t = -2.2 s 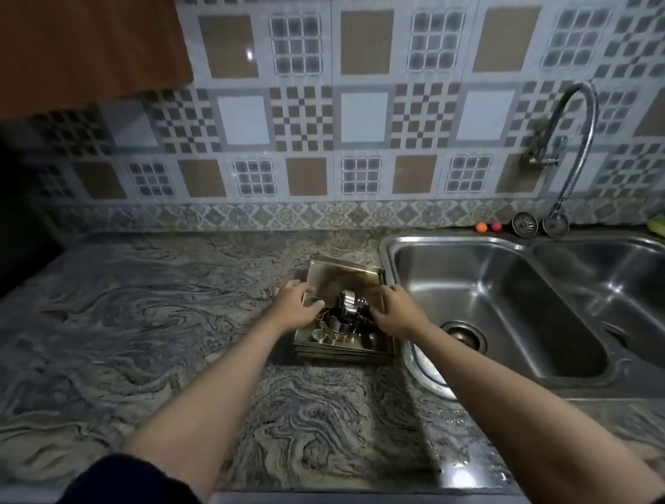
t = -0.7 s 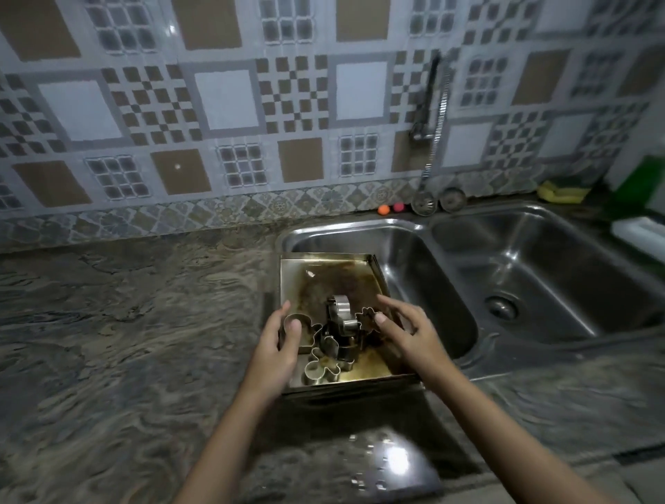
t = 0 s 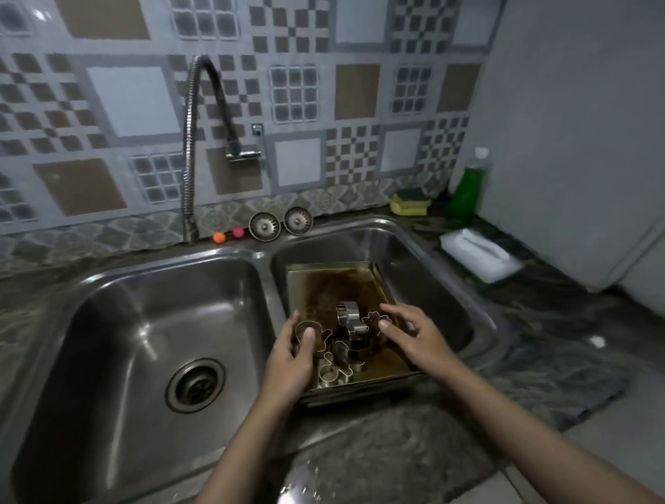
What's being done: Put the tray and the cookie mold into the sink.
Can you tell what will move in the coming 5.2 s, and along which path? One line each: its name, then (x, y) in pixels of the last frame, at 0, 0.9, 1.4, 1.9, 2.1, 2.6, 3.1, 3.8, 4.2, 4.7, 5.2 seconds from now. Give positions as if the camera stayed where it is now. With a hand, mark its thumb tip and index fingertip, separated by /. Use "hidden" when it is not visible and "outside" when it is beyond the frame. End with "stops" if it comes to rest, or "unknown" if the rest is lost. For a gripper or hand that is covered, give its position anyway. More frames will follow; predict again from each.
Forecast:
bunch of metal cookie cutters: (342, 340) (345, 327) (353, 329) (354, 342) (356, 344) (359, 346) (367, 338) (380, 355) (387, 375) (390, 370) (390, 370)
left hand: (311, 328)/(298, 306) (334, 316)/(320, 306) (364, 320)/(322, 304) (367, 349)/(336, 308) (367, 350)/(341, 310) (365, 353)/(348, 328) (372, 348)/(356, 331) (374, 363)/(360, 341) (371, 367)/(364, 354) (346, 328)/(331, 324) (338, 333)/(323, 321)
right hand: (379, 323)/(378, 305) (367, 307)/(368, 296) (361, 311)/(358, 284) (376, 349)/(344, 310) (376, 349)/(347, 317) (376, 344)/(359, 325) (390, 326)/(375, 305) (415, 351)/(395, 335) (420, 370)/(394, 350) (375, 330)/(374, 312) (374, 320)/(374, 312)

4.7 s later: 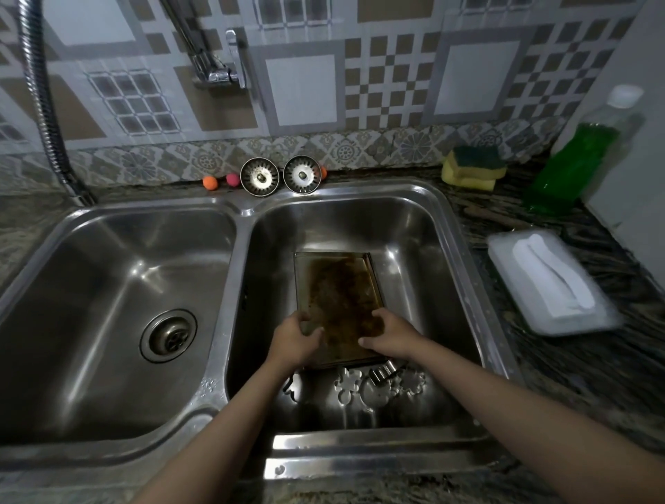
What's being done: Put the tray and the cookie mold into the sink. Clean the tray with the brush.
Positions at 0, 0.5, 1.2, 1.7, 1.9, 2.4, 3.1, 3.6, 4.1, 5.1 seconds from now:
stained golden metal tray: (339, 307) (340, 309) (344, 312) (342, 311) (337, 309) (350, 289) (342, 279) (371, 291) (374, 301) (331, 278)
white scrub brush with green bristles: (553, 274) (553, 274) (553, 274) (553, 274) (553, 274) (553, 274) (553, 277) (381, 285) (357, 240) (357, 248)
left hand: (320, 327)/(309, 314) (313, 328)/(303, 307) (311, 330)/(307, 308) (307, 324)/(301, 301) (304, 321)/(296, 297) (310, 310)/(309, 280) (295, 298)/(292, 272) (314, 298)/(319, 273) (298, 308)/(305, 288) (266, 282)/(270, 260)
right hand: (356, 340)/(371, 311) (361, 326)/(370, 311) (364, 313)/(370, 317) (368, 312)/(373, 310) (369, 308)/(370, 308) (427, 296)/(430, 274) (542, 260)/(540, 236) (366, 295)/(383, 243) (346, 239)/(368, 205) (345, 246)/(367, 220)

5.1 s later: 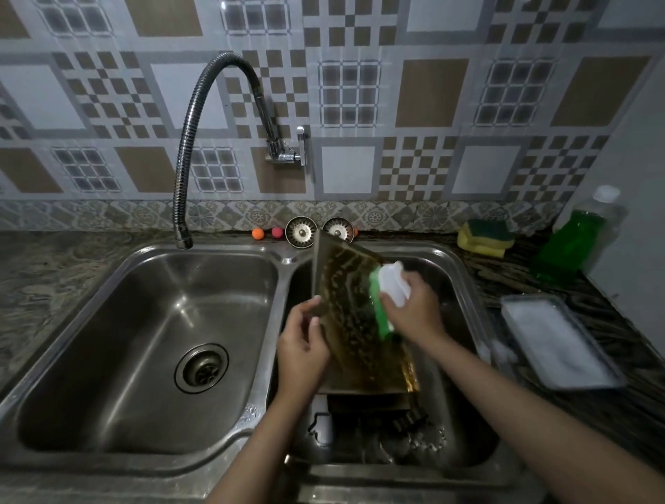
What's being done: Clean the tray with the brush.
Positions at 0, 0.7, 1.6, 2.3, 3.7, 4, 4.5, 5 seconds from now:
stained golden metal tray: (362, 322) (346, 303) (375, 314) (360, 334) (397, 367) (368, 362) (387, 362) (395, 374)
white scrub brush with green bristles: (390, 296) (342, 322) (371, 275) (364, 326) (437, 348) (401, 368) (380, 315) (391, 280)
left hand: (316, 319)/(321, 300) (305, 317)/(305, 297) (338, 328)/(335, 304) (319, 343)/(319, 319) (372, 329)/(387, 324) (358, 309)/(391, 315) (349, 345)/(355, 326) (347, 355)/(347, 342)
right hand: (379, 294)/(398, 274) (335, 329)/(349, 298) (364, 273)/(382, 251) (356, 334)/(371, 300) (409, 351)/(402, 334) (395, 345)/(387, 331) (365, 307)/(383, 278) (371, 265)/(386, 242)

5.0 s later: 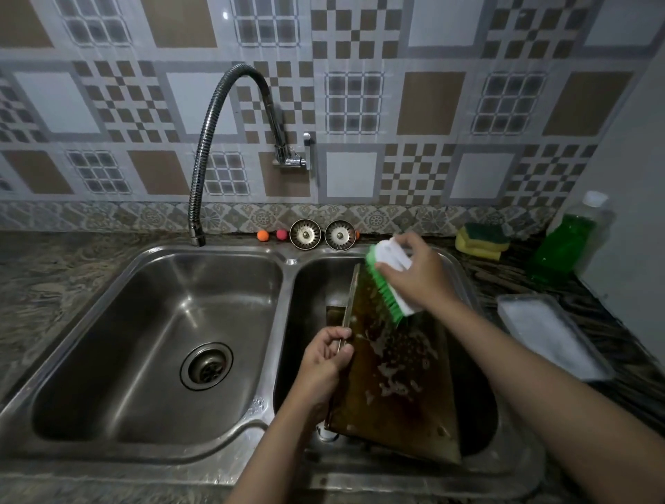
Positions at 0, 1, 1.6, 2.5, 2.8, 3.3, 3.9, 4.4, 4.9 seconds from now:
stained golden metal tray: (397, 366) (361, 299) (344, 294) (396, 329) (354, 312) (381, 325) (368, 321) (233, 327) (197, 353)
white scrub brush with green bristles: (394, 277) (356, 336) (403, 328) (401, 276) (407, 363) (424, 291) (435, 272) (342, 301) (311, 318)
left hand: (351, 348)/(352, 336) (339, 314)/(331, 298) (318, 302)/(315, 288) (360, 325)/(363, 314) (332, 315)/(330, 300) (392, 330)/(399, 321) (324, 333)/(334, 325) (172, 342)/(183, 327) (150, 348)/(163, 338)
right hand: (375, 264)/(388, 242) (344, 320)/(362, 293) (394, 308)/(412, 292) (389, 253)/(409, 239) (390, 345)/(405, 317) (386, 288)/(378, 273) (408, 268)/(401, 249) (308, 289)/(319, 264) (299, 321)/(308, 289)

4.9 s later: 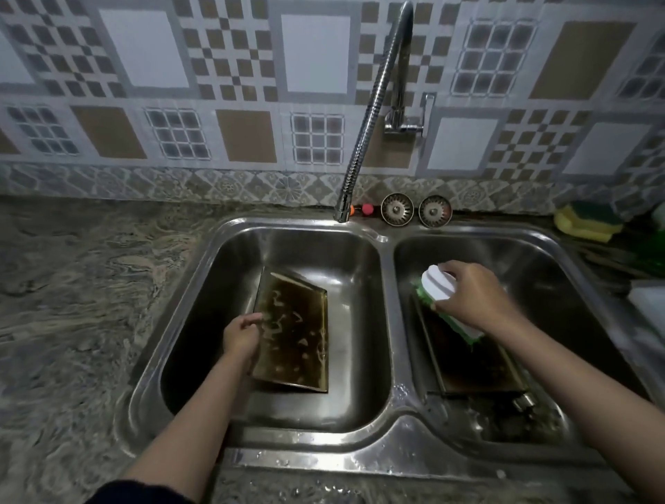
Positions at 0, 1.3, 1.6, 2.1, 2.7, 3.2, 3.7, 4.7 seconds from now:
stained brown metal tray: (468, 348) (470, 333) (492, 303) (492, 299) (545, 330) (511, 315) (503, 291) (469, 285)
white scrub brush with green bristles: (447, 301) (614, 341) outside outside (548, 276) (508, 305) (539, 278) (596, 262)
left hand: (253, 327)/(264, 317) (458, 329)/(459, 317) (487, 295)/(488, 277) (476, 293)/(476, 273) (505, 313)/(512, 305) (473, 303)/(485, 294) (473, 287)/(479, 274) (431, 293)/(436, 276)
right hand: (435, 304)/(437, 270) (603, 331)/(604, 296) outside outside (535, 267)/(545, 245) (505, 301)/(505, 261) (532, 270)/(544, 241) (586, 257)/(599, 216)

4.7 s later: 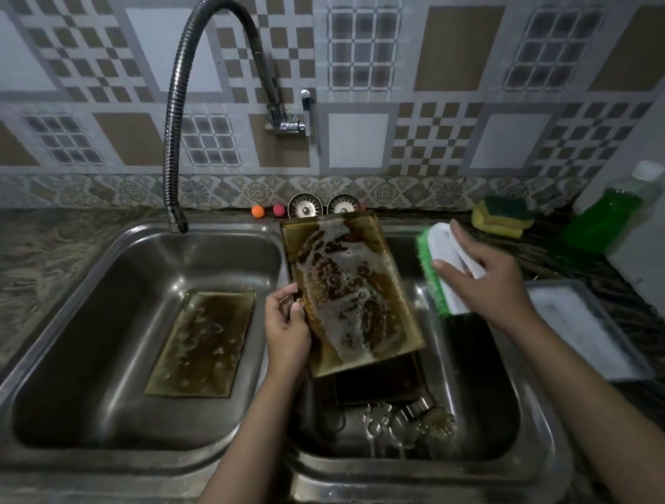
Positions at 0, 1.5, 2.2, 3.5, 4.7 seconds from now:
stained brown metal tray: (350, 292) (402, 340) (357, 308) (418, 354) (345, 330)
white scrub brush with green bristles: (446, 269) (424, 305) (369, 350) (384, 284) (439, 265)
left hand: (295, 303)/(298, 286) (364, 334)/(376, 304) (315, 320)/(315, 298) (377, 336)/(379, 324) (297, 326)/(303, 310)
right hand: (433, 264)/(452, 220) (414, 291)/(438, 267) (361, 369)/(371, 316) (376, 287)/(393, 244) (407, 266)/(404, 245)

